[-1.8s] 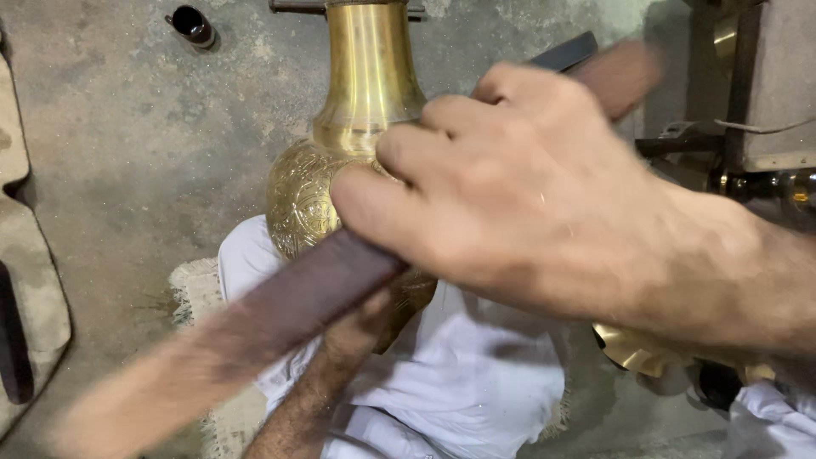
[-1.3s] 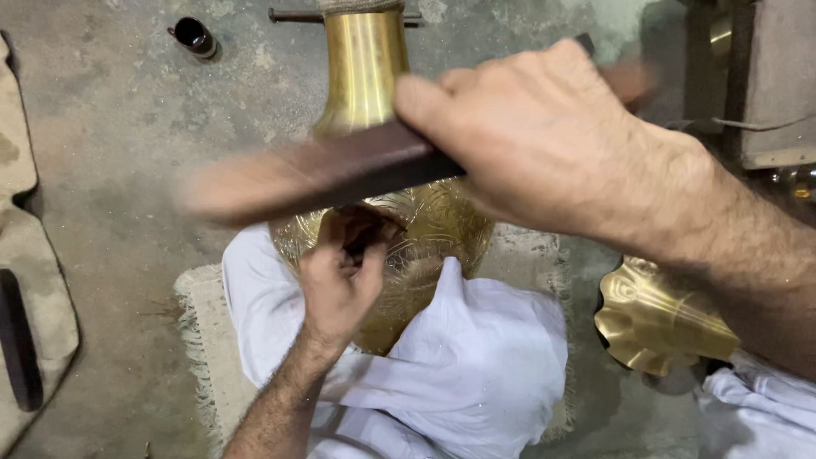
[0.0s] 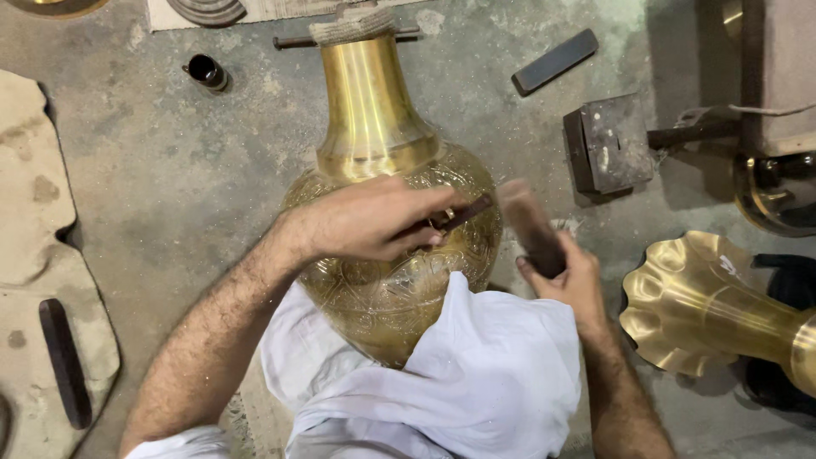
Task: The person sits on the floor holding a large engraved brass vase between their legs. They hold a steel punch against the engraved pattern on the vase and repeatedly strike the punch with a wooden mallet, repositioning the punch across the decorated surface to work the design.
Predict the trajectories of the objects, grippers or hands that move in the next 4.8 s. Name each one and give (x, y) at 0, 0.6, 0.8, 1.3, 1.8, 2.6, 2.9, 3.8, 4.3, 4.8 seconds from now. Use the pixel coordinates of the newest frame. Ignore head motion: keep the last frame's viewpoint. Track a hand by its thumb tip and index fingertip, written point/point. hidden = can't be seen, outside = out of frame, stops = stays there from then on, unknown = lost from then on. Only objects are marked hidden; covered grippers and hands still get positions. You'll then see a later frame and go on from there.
wooden bar mallet: (542, 242) (628, 228) (555, 223) (530, 151) (505, 117) (483, 111) (503, 130) (509, 131) (517, 130) (518, 132)
dark steel punch: (462, 215) (463, 237) (449, 207) (419, 186) (414, 189) (410, 197) (409, 198) (409, 203) (406, 211) (406, 227)
left hand: (442, 240)/(465, 209) (445, 252)/(472, 235) (444, 227)/(470, 201) (419, 210)/(415, 169) (416, 213)/(407, 179) (412, 218)/(407, 182) (414, 217)/(407, 188) (418, 227)/(405, 196) (416, 232)/(404, 204) (412, 239)/(396, 206)
right hand: (520, 261)/(537, 241) (550, 247)/(561, 238) (532, 243)/(552, 227) (523, 178)/(533, 157) (526, 149)/(526, 108) (503, 155)/(505, 116) (503, 148)/(498, 109) (510, 134)/(502, 107) (521, 145)/(508, 116) (531, 143)/(516, 119)

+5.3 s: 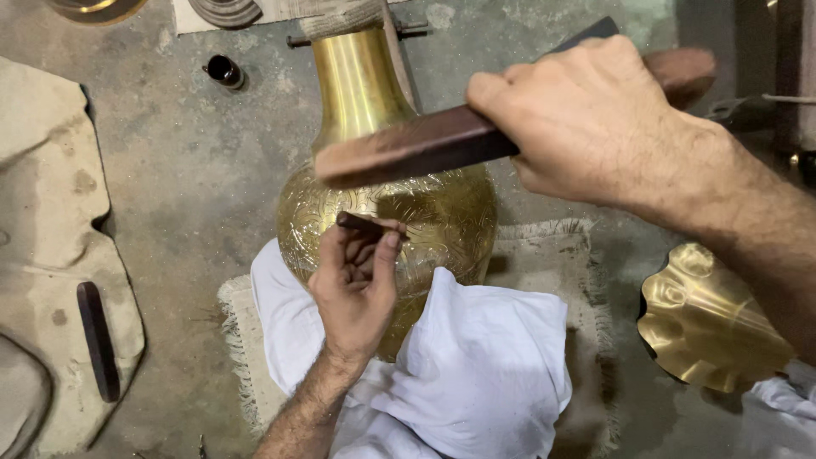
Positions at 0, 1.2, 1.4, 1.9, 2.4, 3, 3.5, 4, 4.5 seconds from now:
wooden bar mallet: (510, 124) (508, 149) (537, 161) (561, 237) (539, 250) (557, 258) (605, 218) (604, 124) (525, 156)
dark steel punch: (371, 227) (431, 199) (449, 203) (474, 230) (479, 236) (476, 240) (469, 220) (424, 196) (375, 188)
left hand: (388, 234)/(372, 222) (428, 221)/(429, 202) (436, 226)/(446, 209) (450, 246)/(476, 225) (453, 248)/(483, 235) (454, 251)/(483, 241) (448, 235)/(471, 216) (419, 223)/(423, 181) (383, 210)/(372, 174)
right hand: (530, 135)/(511, 110) (522, 164)/(517, 133) (520, 189)/(531, 171) (531, 238)/(544, 225) (513, 264)/(532, 250) (535, 243)/(554, 238) (541, 230)/(562, 213) (554, 182)/(568, 152) (537, 165)/(526, 138)

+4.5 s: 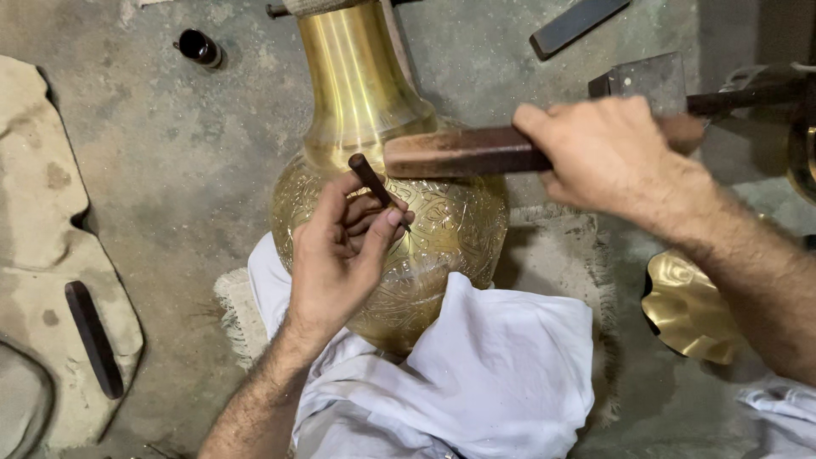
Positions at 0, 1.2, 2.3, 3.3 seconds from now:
wooden bar mallet: (542, 147) (498, 89) (409, 121) (565, 106)
dark steel punch: (380, 191) (380, 209) (388, 213) (442, 196)
left hand: (390, 216)/(376, 176) (392, 222)/(378, 217) (396, 233)/(380, 214) (435, 226)/(442, 181)
right hand: (556, 157)/(544, 127) (529, 104)/(498, 78) (463, 141)/(433, 95) (535, 161)/(548, 114)

